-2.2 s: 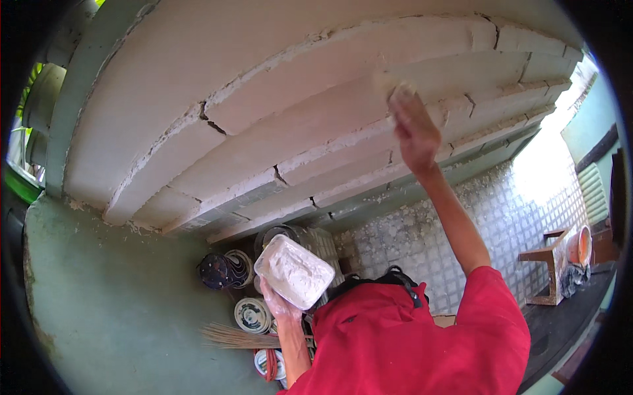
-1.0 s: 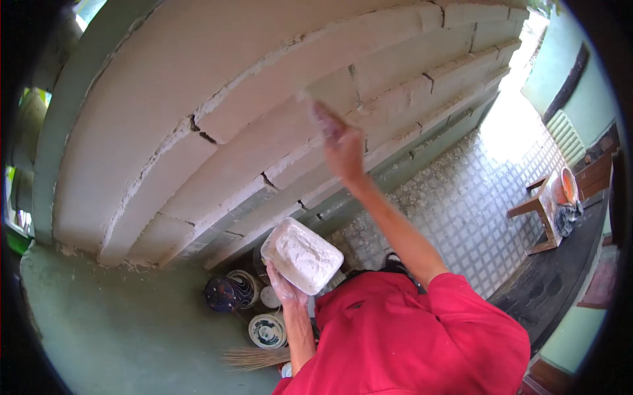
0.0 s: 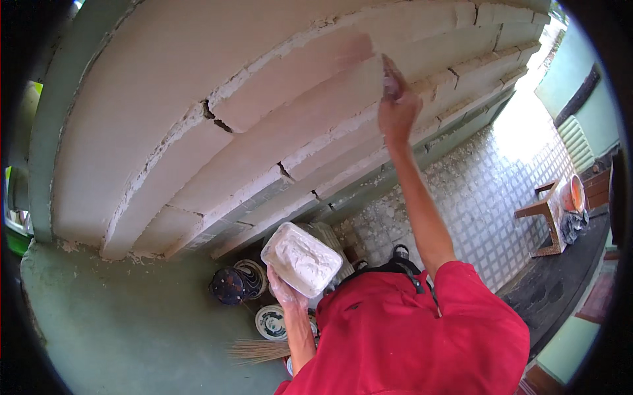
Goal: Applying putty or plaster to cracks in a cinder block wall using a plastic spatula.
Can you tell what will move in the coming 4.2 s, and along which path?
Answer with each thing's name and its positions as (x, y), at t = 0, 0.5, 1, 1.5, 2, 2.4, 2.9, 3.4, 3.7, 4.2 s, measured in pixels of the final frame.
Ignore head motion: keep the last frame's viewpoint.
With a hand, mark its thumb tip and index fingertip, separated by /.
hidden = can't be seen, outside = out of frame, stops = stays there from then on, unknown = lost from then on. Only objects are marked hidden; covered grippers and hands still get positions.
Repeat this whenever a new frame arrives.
rectangular plastic tub of white putty: (310, 255) (306, 255) (333, 246) (353, 235) (354, 231) (365, 223) (353, 233) (348, 234) (339, 249) (339, 249)
red plastic spatula: (388, 77) (335, 118) (402, 37) (417, 40) (432, 47) (428, 34) (441, 24) (369, 51) (416, 42) (422, 49)
right hand: (385, 78)/(385, 64) (347, 128)/(336, 107) (406, 53)/(402, 33) (417, 53)/(417, 33) (430, 59)/(427, 39) (433, 50)/(426, 31) (444, 47)/(438, 24) (387, 75)/(377, 45) (417, 57)/(415, 37) (416, 62)/(417, 44)

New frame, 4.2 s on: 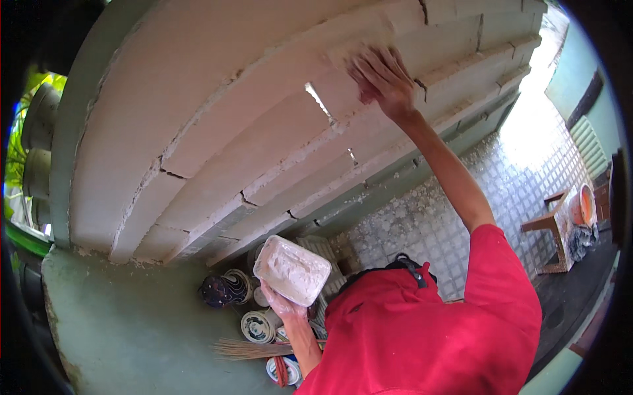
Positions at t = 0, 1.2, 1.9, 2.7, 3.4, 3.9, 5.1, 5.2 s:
rectangular plastic tub of white putty: (292, 270) (306, 258) (297, 261) (301, 247) (308, 245) (313, 248) stops
red plastic spatula: (364, 65) (337, 79) (350, 74) (311, 91) (293, 93) (383, 46) (380, 49) (360, 73)
left hand: (259, 278)/(271, 257) (272, 265)/(285, 244) (262, 270)/(273, 250) (267, 253)/(280, 234) (275, 252)/(286, 233) (279, 254)/(291, 236) stops
right hand: (361, 81)/(354, 62) (345, 99)/(334, 73) (351, 91)/(339, 75) (326, 111)/(314, 84) (317, 101)/(305, 82) (386, 68)/(380, 42) (384, 85)/(376, 56) (373, 95)/(363, 67)

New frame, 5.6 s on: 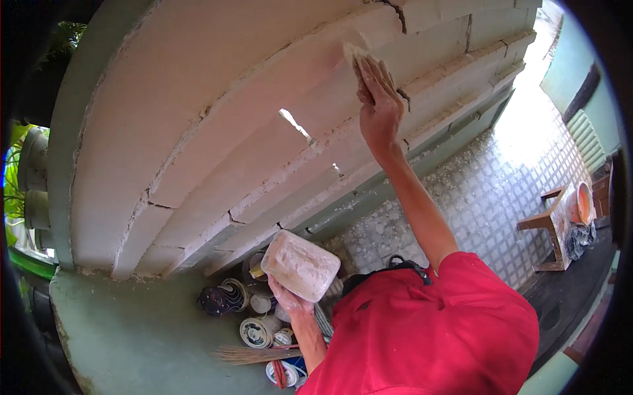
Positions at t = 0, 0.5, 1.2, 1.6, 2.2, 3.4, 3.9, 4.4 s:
rectangular plastic tub of white putty: (300, 266) (299, 263) (306, 264) (315, 255) (306, 250) (319, 236) (328, 238) (339, 232)
red plastic spatula: (359, 67) (354, 74) (360, 51) (348, 53) (382, 40) (353, 50) (398, 42) (392, 68)
left hand: (267, 274)/(278, 253) (267, 269)/(279, 249) (273, 271)/(283, 250) (281, 260)/(293, 240) (273, 252)/(286, 233) (284, 240)/(296, 222) (294, 242)/(304, 223) (305, 239)/(314, 219)
right hand: (363, 91)/(359, 64) (361, 105)/(345, 75) (370, 89)/(355, 55) (365, 86)/(344, 56) (385, 59)/(371, 38) (382, 75)/(359, 47) (397, 59)/(383, 33) (397, 82)/(385, 54)

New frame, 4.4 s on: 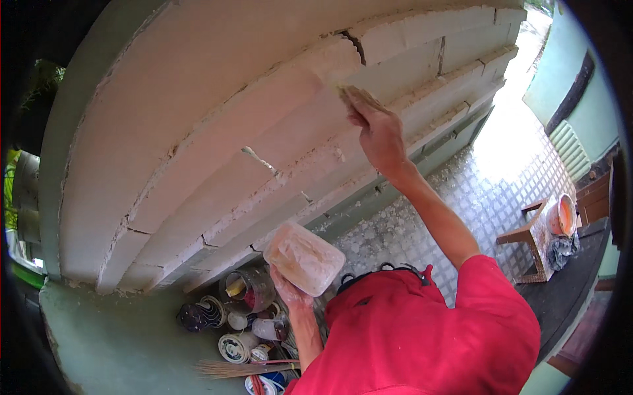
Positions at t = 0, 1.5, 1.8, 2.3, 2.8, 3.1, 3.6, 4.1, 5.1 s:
rectangular plastic tub of white putty: (304, 258) (307, 266) (301, 276) (304, 269) (304, 267) (303, 268) (303, 275) (303, 282) hidden
red plastic spatula: (353, 101) (346, 82) (357, 103) (359, 69) (350, 63) (358, 60) (341, 71) (317, 94) (278, 103)
left hand: (270, 264)/(281, 245) (274, 272)/(285, 252) (270, 283)/(279, 261) (270, 275)/(280, 255) stops
right hand: (358, 115)/(346, 87) (343, 117)/(343, 89) (362, 125)/(355, 97) (356, 112)/(347, 76) (356, 106)/(347, 68) (354, 100)/(347, 64) (349, 106)/(337, 74) (330, 123)/(318, 95) (302, 128)/(286, 105)

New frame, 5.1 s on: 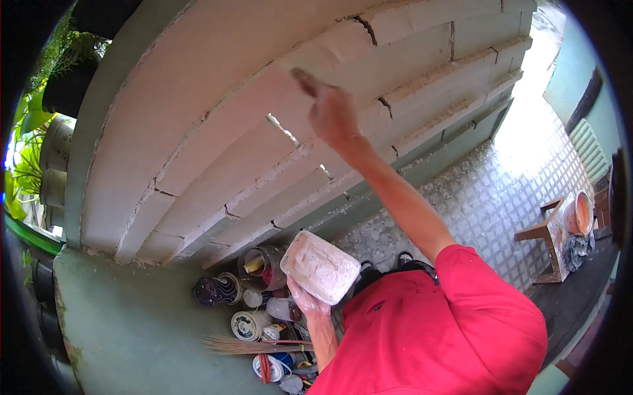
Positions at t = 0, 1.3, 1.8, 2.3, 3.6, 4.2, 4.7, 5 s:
rectangular plastic tub of white putty: hidden (397, 243) (409, 216) (399, 216) (374, 197) (386, 183) (369, 194) (368, 192)
red plastic spatula: (300, 77) (440, 229) (468, 123) (403, 34) (433, 33) (454, 21) (398, 24) (388, 30)
right hand: (320, 99)/(307, 79) (457, 226)/(451, 216) (479, 132)/(470, 123) (414, 51)/(400, 34) (442, 48)/(432, 34) (458, 27)/(457, 18) (408, 49)/(398, 23) (401, 55)/(388, 29)

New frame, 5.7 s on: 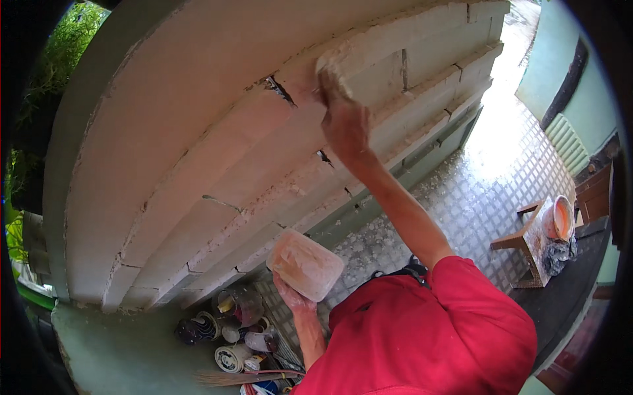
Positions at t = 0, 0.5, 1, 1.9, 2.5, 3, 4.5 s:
rectangular plastic tub of white putty: (306, 265) (308, 262) (302, 269) (301, 269) (303, 275) (305, 270) (299, 279)
red plastic spatula: (328, 79) (304, 87) (321, 72) (312, 97) (315, 106) (306, 125) (336, 116)
left hand: (273, 269)/(284, 248) (276, 264)/(286, 245) (269, 272)/(280, 253) (269, 274)/(280, 255) (269, 282)/(280, 261) (273, 275)/(283, 256) (266, 287)/(277, 267)
right hand: (339, 103)/(328, 74) (323, 104)/(307, 84) (338, 98)/(323, 70) (317, 118)/(302, 91) (325, 129)/(313, 104) (323, 139)/(304, 114) (338, 127)/(324, 114)

